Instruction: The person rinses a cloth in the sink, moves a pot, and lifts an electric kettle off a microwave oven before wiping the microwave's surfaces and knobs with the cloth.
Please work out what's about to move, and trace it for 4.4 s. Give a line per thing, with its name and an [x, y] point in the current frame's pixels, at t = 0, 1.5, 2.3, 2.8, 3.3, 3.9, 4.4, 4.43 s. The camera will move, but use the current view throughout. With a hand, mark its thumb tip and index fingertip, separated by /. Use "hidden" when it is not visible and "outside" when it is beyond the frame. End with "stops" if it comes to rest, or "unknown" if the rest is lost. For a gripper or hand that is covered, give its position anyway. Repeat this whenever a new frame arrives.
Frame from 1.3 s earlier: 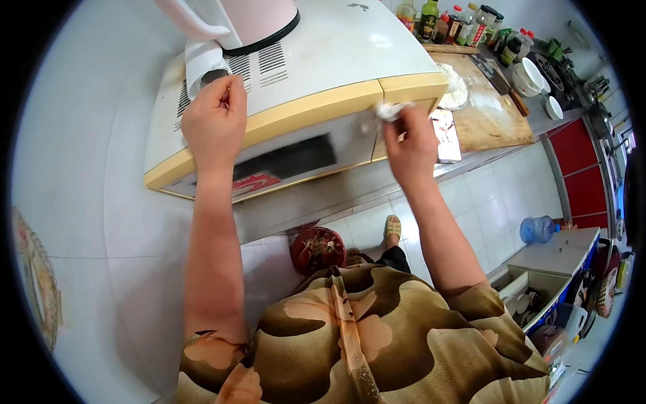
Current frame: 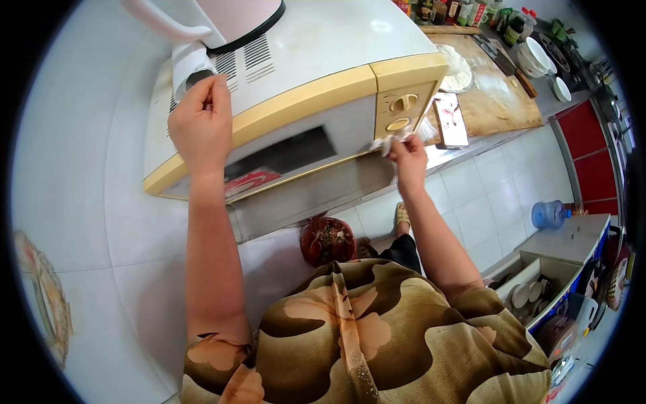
crumpled white cloth: [392, 143] [370, 110] [366, 145] [366, 103] [372, 145] [385, 145] stops
right hand: [392, 139]/[393, 137] [375, 120]/[383, 116] [375, 145]/[379, 142] [377, 108]/[385, 107] [376, 149]/[380, 143] [387, 148]/[387, 120] [384, 154]/[386, 131] [383, 152]/[384, 135]

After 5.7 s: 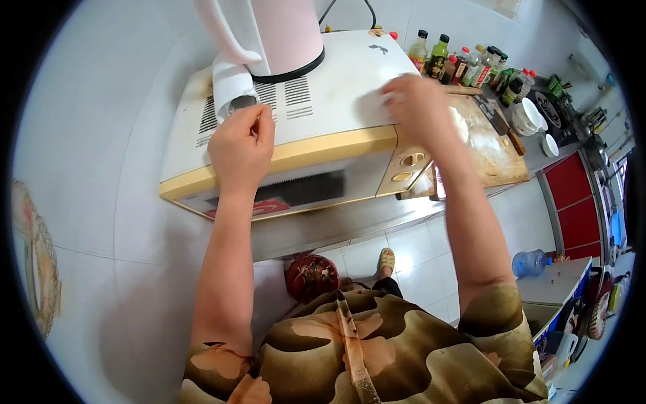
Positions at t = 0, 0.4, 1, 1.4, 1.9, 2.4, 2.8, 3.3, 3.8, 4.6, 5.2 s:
crumpled white cloth: [390, 99] [342, 106] [376, 95] [399, 89] [427, 82] hidden hidden hidden hidden hidden [381, 103]
left hand: [267, 111]/[266, 112] [267, 107]/[266, 106] [290, 94]/[289, 80] [300, 98]/[300, 85] [306, 98]/[302, 90] [294, 99]/[290, 91] [294, 97]/[290, 90] [297, 97]/[293, 91] [312, 98]/[302, 94] [291, 98]/[291, 91] [356, 253]/[360, 240]
right hand: [397, 100]/[386, 93] [364, 93]/[355, 88] [386, 93]/[382, 89] [385, 96]/[378, 92] [418, 85]/[412, 75] [391, 115]/[389, 112] [380, 94]/[380, 93] [385, 107]/[387, 104] [377, 105]/[378, 99] [373, 106]/[371, 102] [397, 95]/[384, 92]

